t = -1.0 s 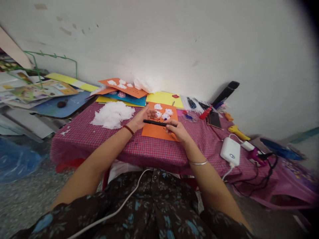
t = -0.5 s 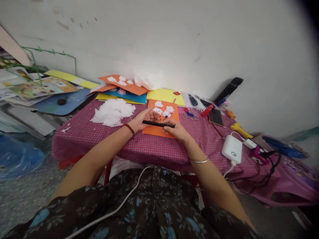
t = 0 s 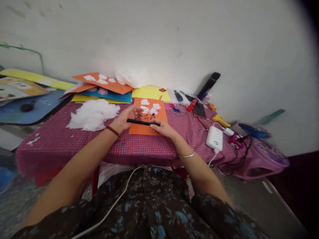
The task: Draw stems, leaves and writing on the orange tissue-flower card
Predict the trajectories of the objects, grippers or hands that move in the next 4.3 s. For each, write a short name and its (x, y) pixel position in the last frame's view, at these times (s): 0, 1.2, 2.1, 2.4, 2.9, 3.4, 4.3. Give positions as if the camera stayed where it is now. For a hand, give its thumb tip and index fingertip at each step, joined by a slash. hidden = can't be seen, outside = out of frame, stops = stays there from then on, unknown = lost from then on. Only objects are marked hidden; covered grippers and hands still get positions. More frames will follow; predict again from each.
thick black marker: (143, 123) hidden (188, 116) stops
thin black and brown brush pen: hidden hidden hidden hidden hidden (202, 113) (163, 115)
left hand: (137, 103)/(143, 112) (137, 111)/(137, 113) (139, 124)/(139, 127) (129, 127)/(133, 122) (130, 127)/(129, 125) (134, 113)/(136, 113) (155, 125)/(147, 127)
right hand: (149, 126)/(149, 126) (174, 109)/(174, 110) (197, 112)/(196, 114) (195, 111)/(197, 112) (192, 113)/(196, 114) (201, 112)/(204, 118) (157, 111)/(157, 116)

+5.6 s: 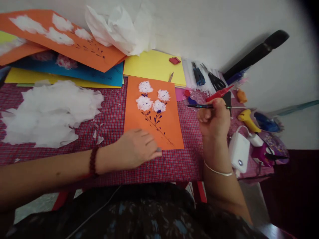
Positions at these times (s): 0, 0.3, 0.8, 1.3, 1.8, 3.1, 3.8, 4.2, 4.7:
orange tissue-flower card: (153, 112) (153, 112) (154, 115) (165, 113) stops
thin black and brown brush pen: (217, 107) (193, 114) (197, 111) (205, 114) (180, 126) (174, 131) (175, 132) (177, 132) (178, 131)
small grey pen cap: (159, 151) (158, 172) (157, 166) (156, 160) (156, 154) hidden hidden hidden hidden
left hand: (159, 153)/(147, 150) (159, 177)/(150, 170) (140, 127)/(133, 134) (153, 122)/(145, 129) (157, 157)/(151, 158) (150, 170)/(151, 167) stops
right hand: (216, 100)/(215, 110) (186, 109)/(187, 114) (195, 107)/(195, 109) (198, 109)/(194, 111) (172, 122)/(169, 123) (163, 128)/(161, 129) (164, 129)/(163, 130) (166, 128)/(164, 129) (167, 127)/(166, 128)

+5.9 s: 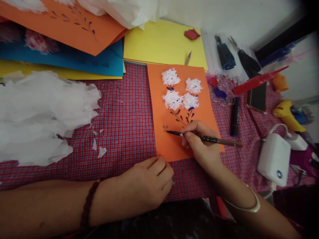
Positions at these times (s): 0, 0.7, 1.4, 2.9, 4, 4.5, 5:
thin black and brown brush pen: (204, 138) (205, 136) (205, 137) (203, 147) (208, 147) (210, 147) (212, 145)
right hand: (186, 132)/(184, 134) (187, 131)/(186, 133) (186, 132)/(187, 134) (181, 141)/(181, 144) (183, 141)/(185, 144) (185, 142)/(187, 147) (187, 141)/(188, 145)

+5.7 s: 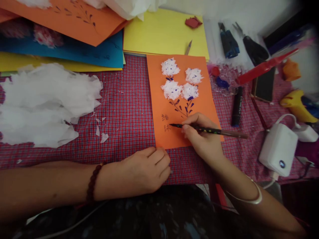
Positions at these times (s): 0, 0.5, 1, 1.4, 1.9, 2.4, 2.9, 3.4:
thin black and brown brush pen: (208, 130) (204, 145) (203, 146) (207, 146) (206, 148) (209, 146) (212, 146) (219, 141)
small grey pen cap: (171, 172) hidden hidden hidden hidden hidden hidden (166, 150)
left hand: (165, 172)/(163, 167) (163, 177)/(162, 168) (164, 177)/(162, 167) (163, 177)/(162, 168) (164, 176)/(162, 167) (164, 175)/(163, 167) (163, 176)/(162, 168) (166, 154)/(155, 152)
right hand: (185, 124)/(186, 128) (181, 139)/(181, 141) (181, 139)/(180, 140) (183, 139)/(182, 141) (182, 142)/(182, 146) (182, 140)/(182, 144) (185, 139)/(186, 144) (198, 138)/(199, 142)

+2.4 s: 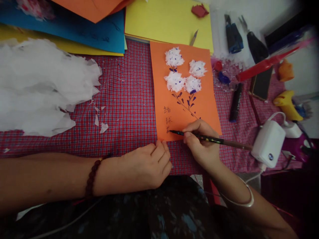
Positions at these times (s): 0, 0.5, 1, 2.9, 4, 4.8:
orange tissue-flower card: (183, 90) (183, 90) (183, 90) (183, 90) (187, 39) (176, 48)
thin black and brown brush pen: (210, 139) (212, 139) (219, 134) (278, 103) stops
left hand: (165, 166)/(164, 158) (164, 167)/(163, 159) (168, 145)/(157, 144) (155, 117)/(152, 116) (139, 40)/(145, 32) (112, 27)/(147, 41)
right hand: (185, 132)/(185, 136) (187, 131)/(189, 136) (203, 130)/(202, 134) (311, 93)/(311, 84) (254, 52)/(216, 61) (203, 87)/(204, 79)

